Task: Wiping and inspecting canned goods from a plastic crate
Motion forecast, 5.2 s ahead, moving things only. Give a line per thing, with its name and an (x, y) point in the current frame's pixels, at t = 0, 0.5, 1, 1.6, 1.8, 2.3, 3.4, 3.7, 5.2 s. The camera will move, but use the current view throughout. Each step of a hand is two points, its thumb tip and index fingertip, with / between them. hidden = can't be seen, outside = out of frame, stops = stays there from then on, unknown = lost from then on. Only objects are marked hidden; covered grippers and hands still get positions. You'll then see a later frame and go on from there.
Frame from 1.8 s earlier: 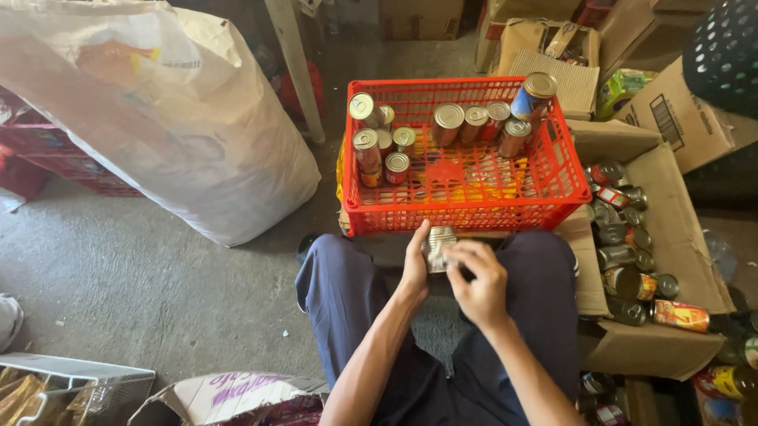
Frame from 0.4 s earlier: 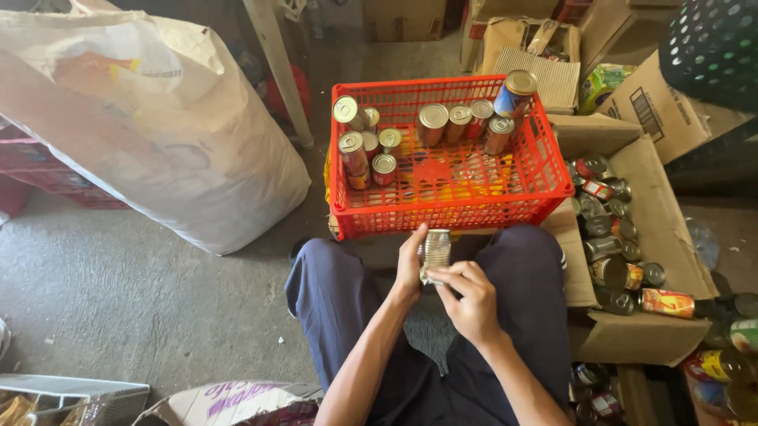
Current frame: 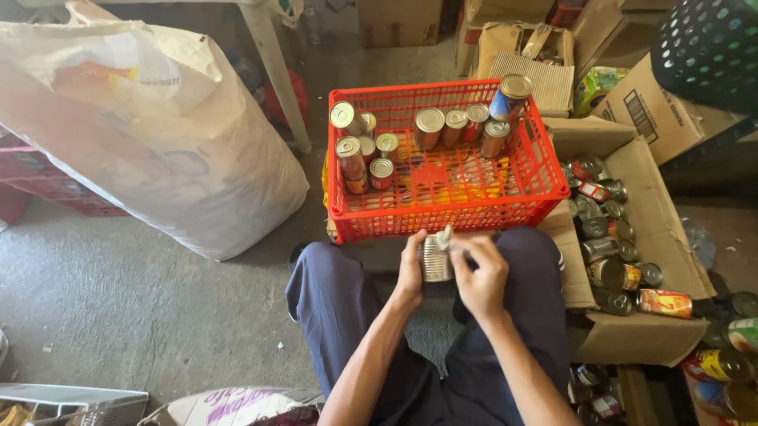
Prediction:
ribbed silver tin can: (437, 259) (434, 258) (437, 246) (432, 246) (430, 252) (435, 254) (414, 245) (418, 251) (428, 248)
small white wiping rag: (444, 238) (447, 238) (429, 263) (428, 261) (432, 235) (437, 234) (419, 257) (416, 230) (432, 258)
left hand: (420, 227)/(436, 238) (415, 228)/(436, 236) (423, 227)/(432, 233) (413, 223)/(429, 234) (409, 223)/(432, 231) (417, 222)/(432, 234) (398, 221)/(411, 231) (404, 225)/(417, 237) (413, 223)/(427, 232)
right hand: (453, 249)/(445, 242) (453, 244)/(446, 233) (440, 265)/(433, 258) (440, 261)/(433, 261) (441, 245)/(434, 237) (445, 242)/(439, 234) (423, 260)/(418, 253) (422, 236)/(419, 230) (437, 262)/(435, 257)

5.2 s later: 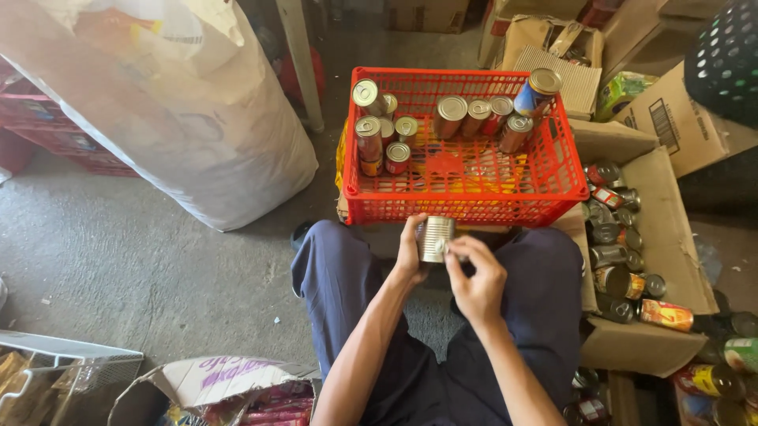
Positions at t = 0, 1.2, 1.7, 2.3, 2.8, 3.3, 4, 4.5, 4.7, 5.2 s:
ribbed silver tin can: (437, 238) (437, 231) (436, 231) (450, 240) (447, 235) (443, 233) (456, 247) (467, 241) (468, 247) (467, 253)
small white wiping rag: (443, 247) (441, 249) (447, 255) (458, 251) (450, 243) (454, 219) (463, 229) (498, 224) (489, 236) (493, 248)
left hand: (425, 211)/(438, 222) (443, 218)/(426, 221) (429, 207)/(434, 214) (441, 211)/(453, 223) (437, 214)/(445, 224) (438, 212)/(444, 224) (445, 216)/(459, 223) (486, 272)/(472, 222) (484, 271)/(474, 221) (474, 270)/(473, 228)
right hand: (447, 252)/(446, 247) (439, 251)/(440, 253) (443, 250)/(443, 250) (458, 251)/(460, 249) (451, 247)/(450, 243) (456, 229)/(457, 231) (467, 236)/(470, 235) (497, 231)/(498, 223) (492, 238)/(495, 228) (486, 246)/(487, 244)

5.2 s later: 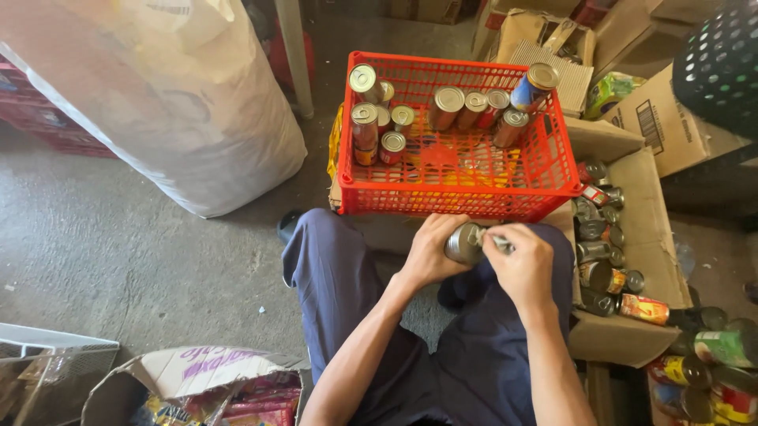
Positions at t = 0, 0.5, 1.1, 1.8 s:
ribbed silver tin can: (464, 244) (471, 243) (454, 229) (436, 223)
small white wiping rag: (491, 240) (484, 254) (511, 229) (469, 247)
left hand: (471, 262)/(472, 219) (472, 259)/(477, 219) (477, 240)/(463, 214) (418, 204)/(435, 202)
right hand: (485, 238)/(486, 236) (472, 252)/(470, 248) (509, 232)/(511, 228) (457, 242)/(460, 238)

